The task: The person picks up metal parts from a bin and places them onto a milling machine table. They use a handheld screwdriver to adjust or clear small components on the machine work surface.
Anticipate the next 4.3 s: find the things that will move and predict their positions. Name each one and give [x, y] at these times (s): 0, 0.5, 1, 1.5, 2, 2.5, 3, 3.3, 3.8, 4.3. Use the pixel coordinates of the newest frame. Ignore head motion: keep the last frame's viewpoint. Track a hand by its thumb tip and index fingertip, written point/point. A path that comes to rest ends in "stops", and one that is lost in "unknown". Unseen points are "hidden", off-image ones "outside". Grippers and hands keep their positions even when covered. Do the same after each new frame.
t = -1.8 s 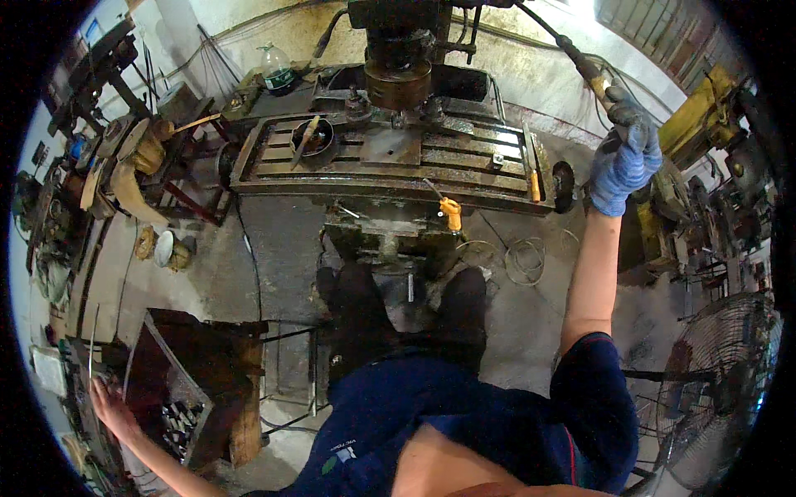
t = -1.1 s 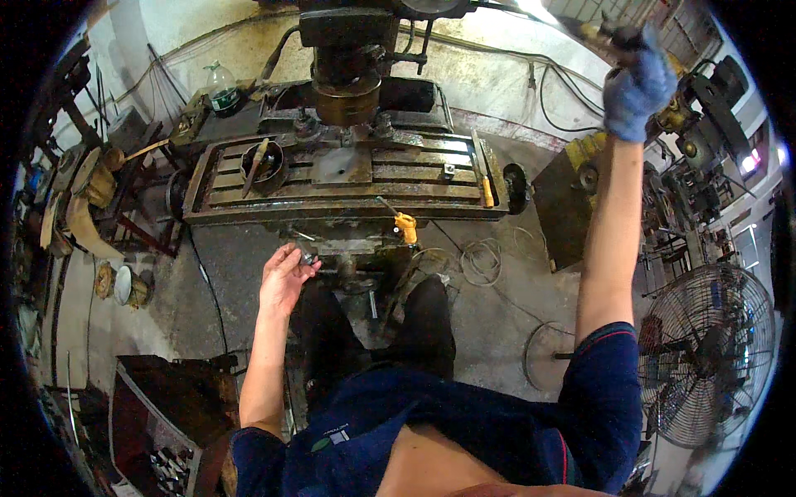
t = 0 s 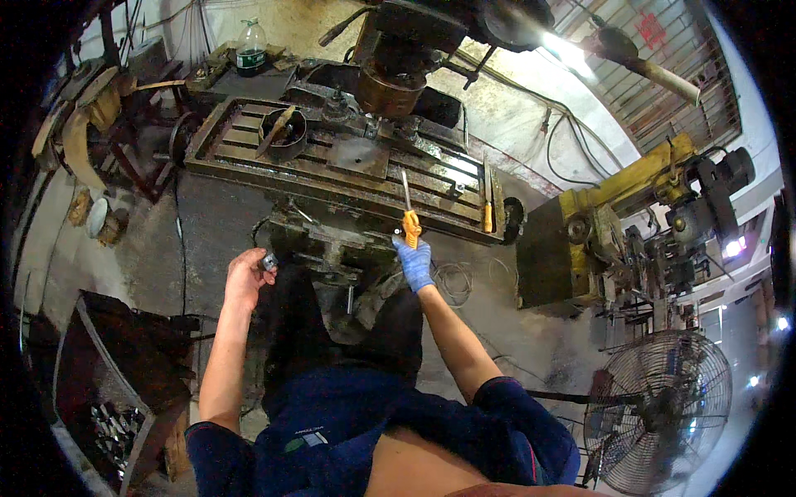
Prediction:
yellow air blow gun: [410, 224] [402, 190] [389, 208] [440, 205] [406, 228] stops
long machine feed lever: [616, 47] [616, 47] [616, 47] [616, 47] [616, 47] [616, 47] [616, 47] [626, 106] [583, 131] [583, 131]
small metal block: [269, 261] [266, 265] [279, 262] [339, 202] [348, 146] [371, 135] stops
left hand: [260, 250]/[266, 254] [258, 255]/[264, 260] [275, 250]/[278, 256] [340, 199]/[335, 199] [346, 153]/[348, 145] [370, 141]/[369, 132] [368, 135]/[357, 128] [368, 134]/[357, 127] [364, 137]/[354, 127] [271, 150]/[267, 127]
right hand: [398, 237]/[403, 238] [401, 216]/[422, 213] [391, 233]/[411, 233] [427, 228]/[427, 219] [420, 271]/[427, 272] [467, 308]/[471, 311] [667, 140]/[663, 119] [695, 155]/[677, 126] [624, 187]/[606, 173] [621, 183]/[609, 175]

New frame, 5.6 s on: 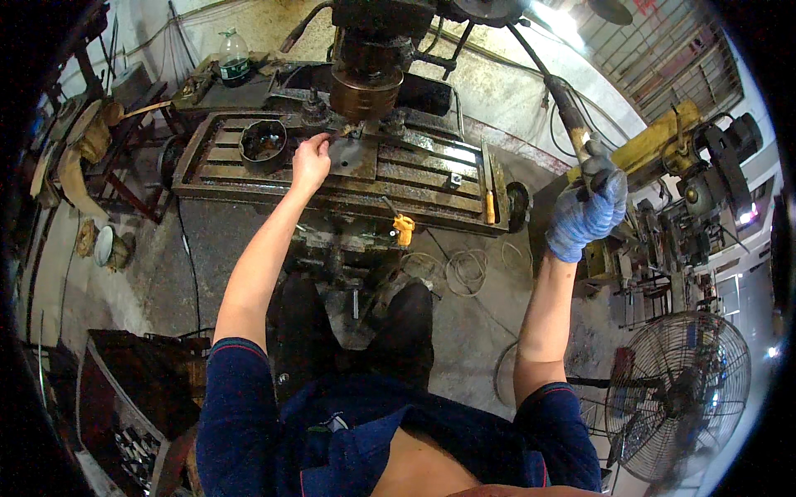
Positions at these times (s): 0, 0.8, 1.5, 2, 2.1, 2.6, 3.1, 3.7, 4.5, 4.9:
yellow air blow gun: [403, 227] [403, 227] [403, 227] [403, 227] [403, 227] [403, 227] [400, 222] [435, 213] [381, 178] [383, 223]
long machine feed lever: [570, 114] [552, 126] [582, 137] [617, 81] [613, 83] [626, 25] stops
wooden-handled oil brush: [336, 135] [254, 132] [257, 142] stops
small metal block: [354, 132] [354, 132] [161, 145] [85, 420] [107, 428] hidden hidden hidden hidden hidden
small metal block: hidden hidden hidden hidden hidden hidden hidden hidden [76, 396] [226, 253]
left hand: [326, 142]/[327, 136] [246, 150]/[246, 138] [164, 164]/[161, 141] [96, 408]/[89, 399] [113, 421]/[106, 415] [127, 437]/[112, 420] [58, 344]/[53, 339] [133, 408]/[127, 399] [77, 392]/[70, 384] [244, 266]/[227, 251]
right hand: [619, 178]/[592, 168] [590, 190]/[569, 175] [600, 170]/[600, 153] [645, 134]/[648, 112] [656, 128]/[659, 106] [519, 204]/[505, 193] [394, 233]/[393, 231] [417, 222]/[434, 208] [384, 196]/[404, 197] [390, 250]/[406, 247]

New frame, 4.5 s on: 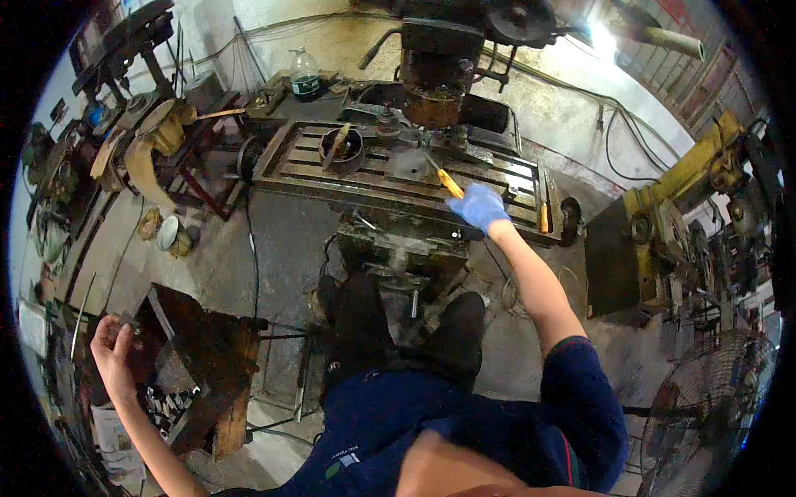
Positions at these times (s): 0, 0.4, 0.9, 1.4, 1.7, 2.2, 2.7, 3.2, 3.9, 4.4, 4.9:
yellow air blow gun: [449, 184] [449, 219] [500, 203] [466, 234] stops
long machine feed lever: [634, 31] [634, 31] [634, 31] [634, 31] [634, 31] [640, 33] [603, 103] [607, 114] [615, 149] [601, 129] [617, 142]
small metal block: [126, 328] [310, 225] [414, 156] [421, 152] [429, 140] [428, 140] [427, 143] [426, 143] [260, 168] [141, 380] hidden
left hand: [128, 324]/[122, 317] [325, 237]/[311, 224] [414, 164]/[411, 161] [419, 158]/[419, 153] [428, 150]/[423, 142] [428, 147]/[416, 144] [426, 147]/[414, 148] [424, 152]/[416, 148] [253, 181]/[266, 171] [144, 379]/[135, 372] [153, 389]/[144, 374]
right hand: [451, 201]/[469, 204] [453, 245]/[468, 246] [488, 219]/[488, 213] [476, 245]/[484, 246] [522, 251]/[526, 250] [718, 63]/[700, 40] [665, 162]/[646, 149] [655, 165]/[637, 148] [627, 172]/[621, 157] [614, 161]/[620, 161] [627, 165]/[627, 151]

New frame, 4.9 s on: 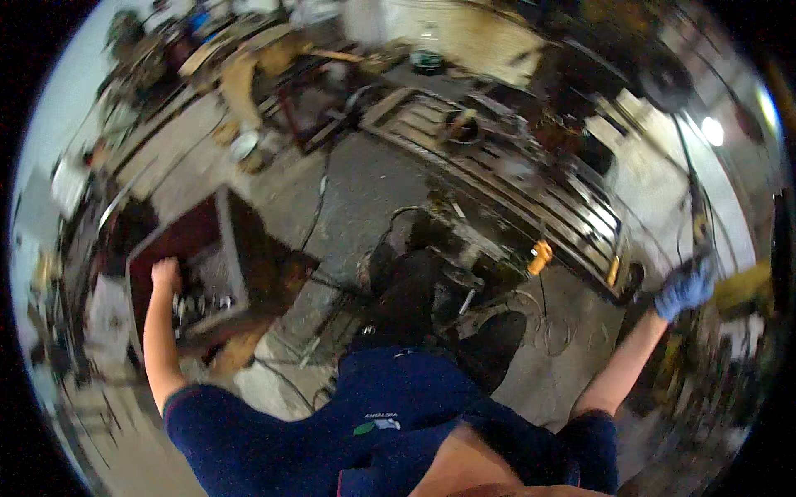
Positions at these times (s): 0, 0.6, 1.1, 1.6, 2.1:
yellow air blow gun: [541, 256] [541, 256] [541, 256] [533, 256] [566, 257]
long machine feed lever: [698, 224] [706, 199] [740, 161] [738, 144] [738, 144]
small metal block: hidden hidden [459, 210] [441, 207] [420, 214]
left hand: [168, 289]/[165, 272] [107, 244]/[111, 231] [440, 201]/[453, 192] [429, 195]/[444, 190] [425, 216]/[427, 201]
right hand: [699, 248]/[703, 235] [728, 249]/[724, 230] [763, 223]/[770, 202] [524, 274]/[525, 270] [547, 262]/[559, 260]

